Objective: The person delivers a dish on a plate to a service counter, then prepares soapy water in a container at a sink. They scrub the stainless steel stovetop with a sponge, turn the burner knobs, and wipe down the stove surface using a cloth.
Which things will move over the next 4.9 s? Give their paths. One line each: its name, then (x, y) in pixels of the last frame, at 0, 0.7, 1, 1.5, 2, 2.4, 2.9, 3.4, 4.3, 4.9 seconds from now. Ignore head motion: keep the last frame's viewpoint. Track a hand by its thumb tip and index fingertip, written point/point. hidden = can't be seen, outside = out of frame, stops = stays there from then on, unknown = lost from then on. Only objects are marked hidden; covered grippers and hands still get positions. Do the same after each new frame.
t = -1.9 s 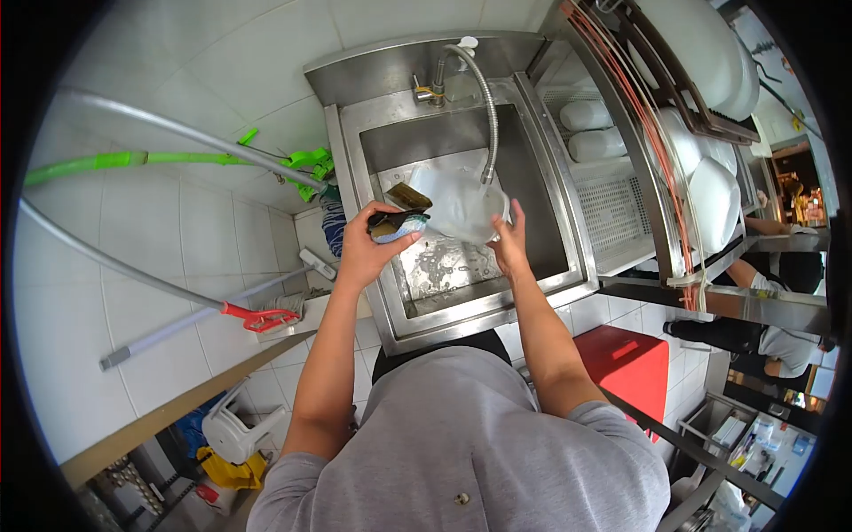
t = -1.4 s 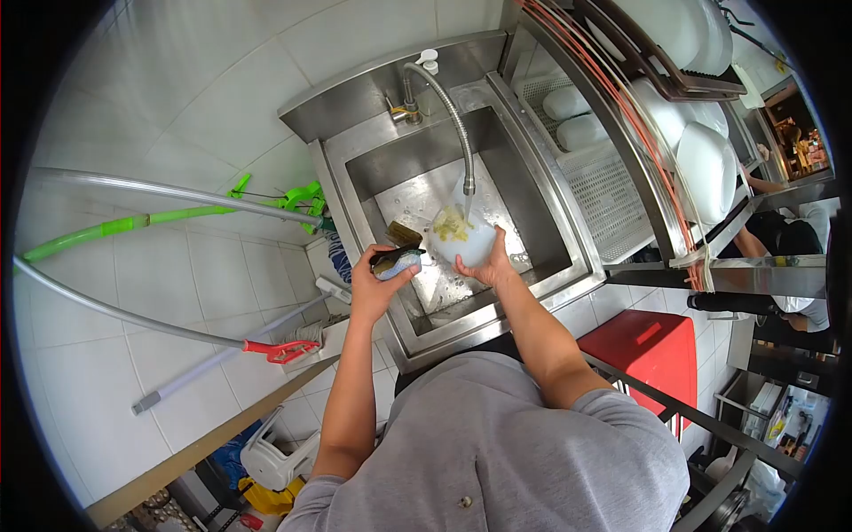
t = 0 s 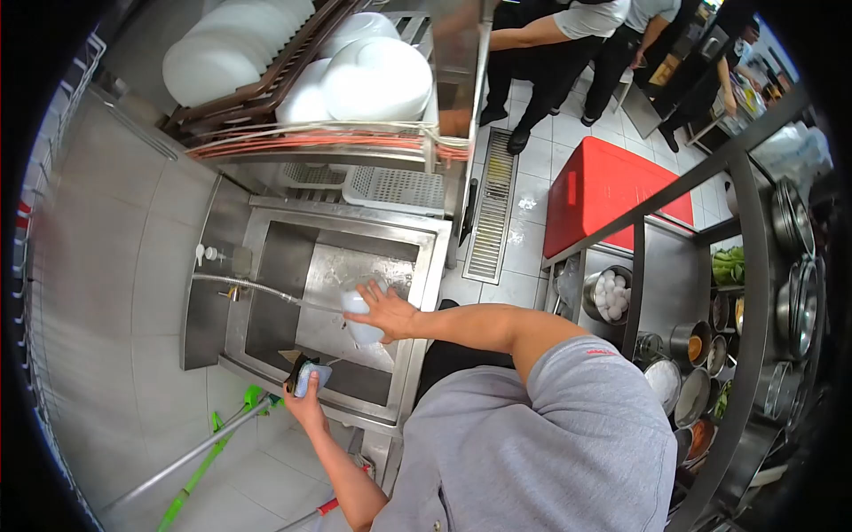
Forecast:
translucent white plastic container: (362, 315) (346, 347) (342, 347) (366, 333) (401, 291) (369, 263) (254, 221) (244, 221) stops
blue sponge with dark scouring pads: (307, 375) (311, 381) (337, 345) (387, 323) (415, 295) (383, 270) (265, 225) (251, 225) stops
jug of yellow liquid soap: hidden hidden (531, 210) (531, 210) hidden hidden hidden hidden (494, 245) (504, 271)
red jug cap: hidden hidden (530, 194) (530, 194) hidden hidden hidden hidden (491, 246) (498, 265)
left hand: (314, 374)/(300, 370) (336, 405)/(312, 383) (357, 385)/(345, 354) (284, 338)/(290, 348) (227, 296)/(227, 296) (243, 304)/(224, 293) (318, 395)/(306, 384) (329, 349)/(321, 335) (456, 274)/(445, 238) (452, 273)/(443, 241)
right hand: (386, 340)/(346, 315) (362, 387)/(357, 334) (366, 380)/(373, 324) (396, 335)/(412, 298) (439, 301)/(451, 280) (395, 279)/(417, 260) (263, 217)/(277, 211) (293, 226)/(295, 230) (496, 262)/(500, 256) (496, 278)/(498, 279)

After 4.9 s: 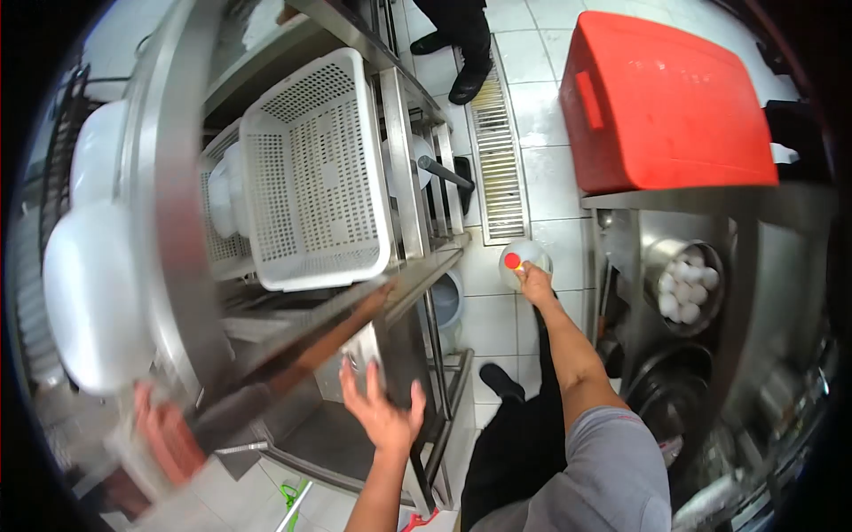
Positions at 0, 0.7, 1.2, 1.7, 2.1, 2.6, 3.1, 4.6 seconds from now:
jug of yellow liquid soap: (524, 265) outside (301, 527) (272, 489) (269, 482) (234, 392) (221, 336) (222, 390)
red jug cap: (513, 261) (380, 414) (266, 521) (248, 501) (234, 485) outside outside outside
left hand: (410, 386)/(370, 364) outside outside (233, 499)/(238, 493) (233, 499)/(224, 491) outside/(308, 531) outside outside
right hand: (517, 272)/(521, 270) outside outside (257, 500)/(255, 492) (247, 491)/(245, 483) (187, 417)/(192, 402) (191, 371)/(189, 369) (173, 400)/(181, 389)

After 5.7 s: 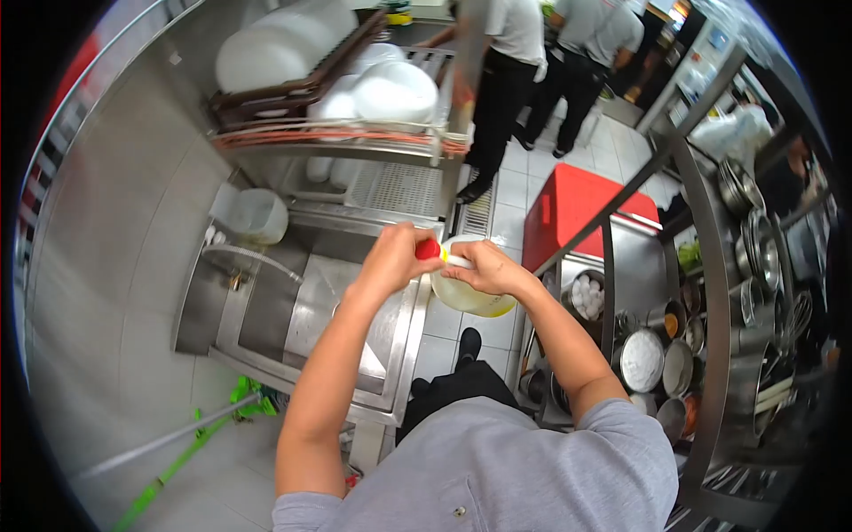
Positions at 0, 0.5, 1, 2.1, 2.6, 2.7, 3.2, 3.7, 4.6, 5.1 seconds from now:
translucent white plastic container: (253, 214) (253, 214) (253, 214) (253, 214) (253, 214) (253, 214) (253, 214) (253, 214) (254, 214) (313, 256)
blue sponge with dark scouring pads: hidden hidden hidden hidden hidden hidden hidden hidden (256, 216) (321, 262)
jug of yellow liquid soap: (473, 282) (527, 282) (496, 269) hidden hidden (466, 164) (466, 164) hidden hidden hidden
red jug cap: (426, 249) (485, 264) (484, 281) hidden hidden (457, 160) (457, 160) hidden hidden hidden
left hand: (439, 263)/(431, 243) (500, 266)/(487, 268) (479, 261)/(481, 250) unknown
right hand: (447, 275)/(451, 264) (499, 282)/(497, 275) (491, 282)/(493, 280) unknown

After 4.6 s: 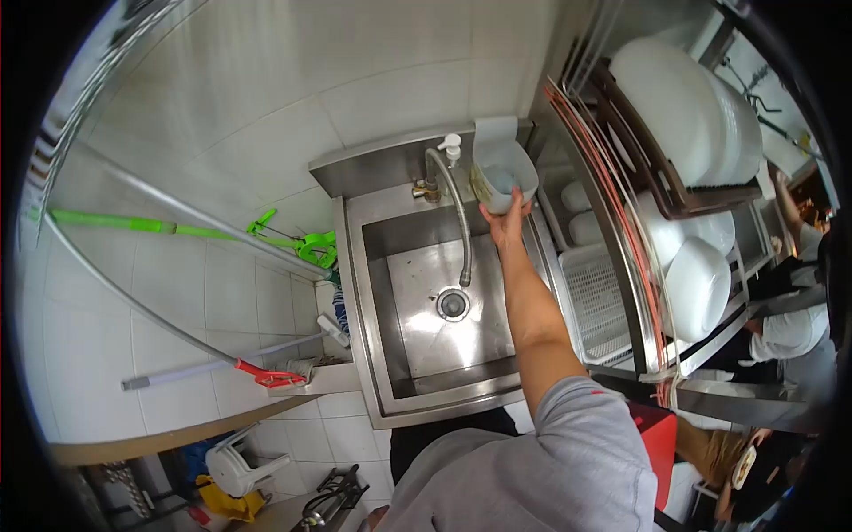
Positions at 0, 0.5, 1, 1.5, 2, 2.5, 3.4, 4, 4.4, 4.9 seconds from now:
translucent white plastic container: (502, 173) (496, 270) (451, 287) (452, 288) (441, 285) (443, 294) (445, 303) (457, 314) (468, 317) (466, 315)
blue sponge with dark scouring pads: (502, 180) (494, 283) (461, 299) (459, 297) (449, 300) (444, 310) (452, 315) (464, 325) (479, 326) (471, 323)
left hand: (381, 491)/(380, 495) (367, 262)/(366, 253) (412, 178)/(409, 191) (414, 176)/(415, 193) (417, 180)/(416, 193) (416, 179)/(415, 193) (415, 179)/(411, 191) (415, 179)/(410, 191) (412, 179)/(411, 192) (412, 184)/(405, 188)
right hand: (518, 188)/(525, 194) (508, 295)/(521, 292) (479, 309)/(491, 294) (481, 313)/(490, 295) (465, 314)/(477, 303) (460, 327)/(470, 318) (464, 327)/(481, 317) (475, 331)/(493, 322) (491, 333)/(507, 317) (488, 328)/(490, 310)

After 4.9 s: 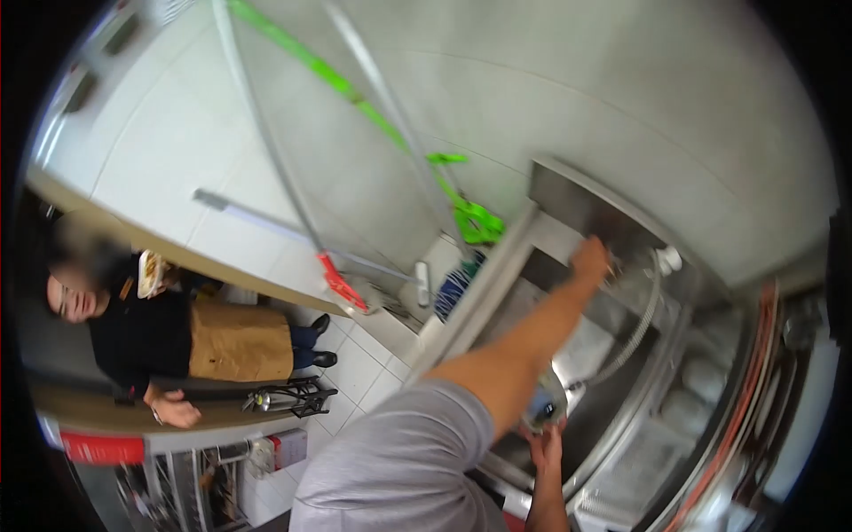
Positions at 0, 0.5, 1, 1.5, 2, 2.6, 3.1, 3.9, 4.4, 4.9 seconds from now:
translucent white plastic container: (545, 402) (534, 390) (541, 359) (526, 380) (545, 369) (539, 386) (533, 394) (409, 388) (289, 381) (250, 419)
blue sponge with dark scouring pads: (539, 406) (534, 392) (534, 376) (524, 389) (541, 377) (532, 396) (533, 407) (423, 392) (295, 384) (261, 420)
metal faucet handle: (607, 270) (606, 264) (606, 264) (606, 264) (606, 264) (601, 263) (605, 266) (552, 311) hidden hidden
left hand: (604, 250)/(594, 247) (577, 317)/(574, 317) (524, 380)/(527, 376) (442, 397)/(443, 395) (476, 332)/(479, 329) (602, 262)/(600, 260) (597, 271)/(609, 251) (390, 431)/(371, 391) (283, 405)/(279, 387) (256, 434)/(255, 433)
right hand: (547, 424)/(562, 408) (552, 401)/(544, 391) (544, 396)/(543, 387) (534, 414)/(548, 409) (543, 409)/(561, 409) (533, 426)/(539, 415) (538, 435)/(554, 418) (446, 431)/(455, 387) (314, 395)/(310, 363) (259, 424)/(250, 411)

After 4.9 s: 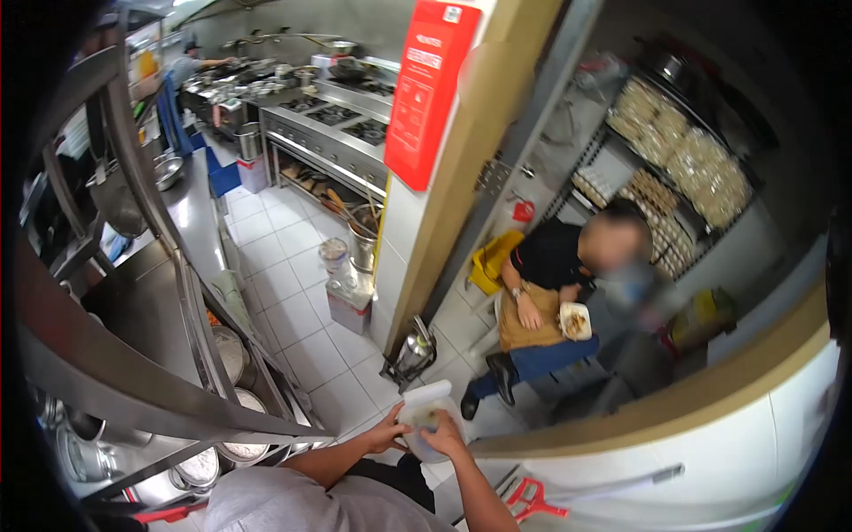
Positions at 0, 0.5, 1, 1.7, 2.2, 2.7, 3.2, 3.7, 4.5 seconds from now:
translucent white plastic container: (429, 416) (393, 364) (367, 317) (301, 226) (262, 180) (250, 139) (275, 111) (299, 99) (296, 91)
blue sponge with dark scouring pads: (426, 432) (396, 389) (371, 335) (301, 233) (264, 175) (257, 141) (274, 117) (294, 106) (301, 94)
left hand: (411, 430)/(406, 402) (390, 391)/(374, 374) (362, 338)/(352, 329) (288, 234)/(287, 228) (253, 184)/(250, 188) (247, 141)/(246, 146) (267, 112)/(268, 115) (289, 100)/(293, 102) (291, 91)/(292, 92)
right hand: (421, 430)/(436, 412) (393, 384)/(385, 375) (377, 331)/(371, 324) (304, 230)/(309, 229) (267, 164)/(267, 166) (258, 139)/(258, 137) (273, 120)/(279, 116) (292, 108)/(298, 107) (300, 94)/(303, 94)

